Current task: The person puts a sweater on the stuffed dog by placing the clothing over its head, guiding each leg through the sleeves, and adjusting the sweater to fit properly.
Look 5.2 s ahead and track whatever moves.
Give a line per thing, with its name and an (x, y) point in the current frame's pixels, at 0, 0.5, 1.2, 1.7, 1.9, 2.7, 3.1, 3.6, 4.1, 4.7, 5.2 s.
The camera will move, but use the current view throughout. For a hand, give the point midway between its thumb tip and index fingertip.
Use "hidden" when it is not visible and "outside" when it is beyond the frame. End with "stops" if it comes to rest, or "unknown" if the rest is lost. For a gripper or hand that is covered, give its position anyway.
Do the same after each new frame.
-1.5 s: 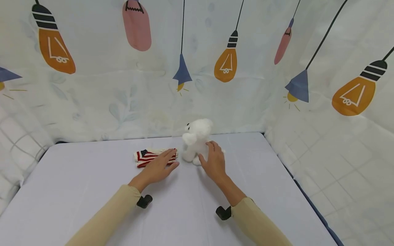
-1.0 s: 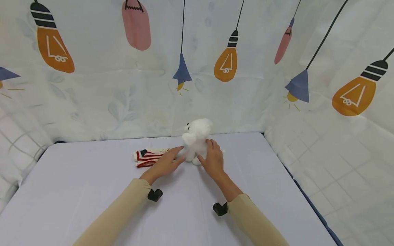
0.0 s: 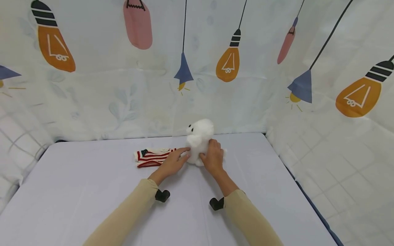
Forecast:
white stuffed dog: (199, 141) (199, 147) (198, 150) (195, 142) stops
left hand: (183, 153) (182, 150) (186, 153) (184, 146) (184, 145) (184, 145) (182, 143) (184, 144) (180, 147) (161, 153) (154, 157)
right hand: (198, 148) (199, 150) (197, 154) (198, 147) (196, 144) (195, 147) (194, 147) (195, 146) (198, 149) (190, 160) (177, 164)

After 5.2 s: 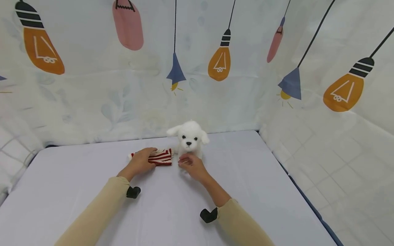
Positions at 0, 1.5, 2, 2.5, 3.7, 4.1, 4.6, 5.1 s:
red and white striped sweater: (153, 157) (161, 163) (158, 166) (156, 173) (164, 170) (166, 170) (166, 169) (171, 167)
left hand: (149, 158) (153, 164) (148, 160) (150, 168) (151, 165) (154, 165) (155, 168) (158, 169)
right hand: (172, 164) (158, 164) (159, 164) (158, 165) (158, 166) (161, 168) (161, 166) (170, 169)

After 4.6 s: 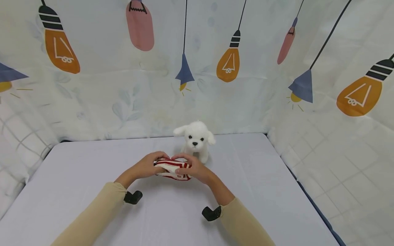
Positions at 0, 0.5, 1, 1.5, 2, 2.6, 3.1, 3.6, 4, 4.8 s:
red and white striped sweater: (172, 168) (177, 167) (185, 163) (190, 159) (192, 155) (194, 151) (195, 148) (194, 147) stops
left hand: (161, 167) (165, 168) (167, 167) (177, 164) (179, 159) (179, 152) (178, 145) (179, 143) (177, 145) (182, 143)
right hand: (167, 165) (176, 168) (188, 163) (188, 161) (193, 156) (198, 153) (199, 140) (195, 139) (196, 140) (200, 143)

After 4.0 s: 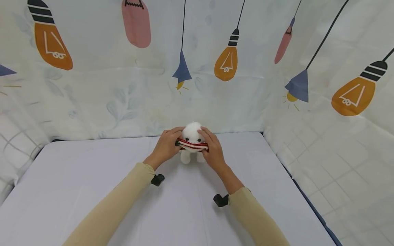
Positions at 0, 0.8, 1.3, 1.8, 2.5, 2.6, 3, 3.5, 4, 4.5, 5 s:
white stuffed dog: (193, 141) (194, 148) (194, 152) (192, 153) (192, 153) (191, 153) (190, 154) (189, 151) (189, 147) (188, 140) (191, 143)
red and white striped sweater: (192, 146) (194, 145) (195, 149) (192, 148) (191, 146) (191, 146) (190, 147) (189, 144) (189, 161) (191, 145) (193, 144)
left hand: (175, 144) (179, 143) (183, 151) (179, 152) (178, 150) (178, 151) (176, 152) (170, 153) (172, 151) (174, 146) (172, 146)
right hand: (194, 139) (198, 143) (199, 151) (195, 153) (195, 151) (195, 152) (194, 152) (194, 150) (195, 148) (189, 148) (192, 147)

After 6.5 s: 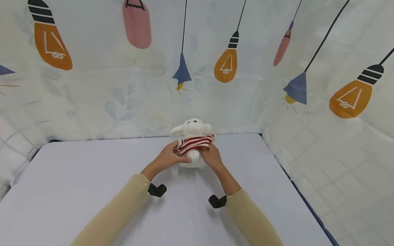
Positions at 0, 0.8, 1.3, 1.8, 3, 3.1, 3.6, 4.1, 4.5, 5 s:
white stuffed dog: (194, 143) (183, 141) (177, 142) (177, 143) (176, 144) (176, 144) (175, 145) stops
red and white striped sweater: (194, 143) (184, 137) (173, 140) (170, 141) (171, 142) (171, 142) (172, 144) (177, 145) (176, 145) (174, 145)
left hand: (181, 155) (173, 152) (163, 152) (156, 153) (157, 159) (157, 159) (154, 155) (153, 155) (155, 155) (161, 153)
right hand: (192, 146) (179, 149) (168, 151) (161, 151) (161, 154) (162, 156) (165, 150) (177, 151) (176, 153) (173, 143)

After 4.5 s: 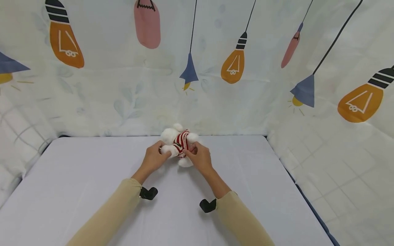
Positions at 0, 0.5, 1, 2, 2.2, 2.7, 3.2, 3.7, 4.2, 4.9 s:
white stuffed dog: (181, 145) (180, 146) (182, 150) (178, 154) stops
red and white striped sweater: (182, 143) (180, 144) (182, 147) (186, 146) (186, 145) (183, 146) (184, 145) (188, 145) (188, 148) (187, 149)
left hand: (161, 153) (167, 151) (166, 151) (173, 154) (172, 152) (173, 154) (178, 156) (179, 153) (178, 152) (176, 153)
right hand: (181, 151) (179, 142) (187, 144) (186, 149) (185, 147) (181, 151) (184, 150) stops

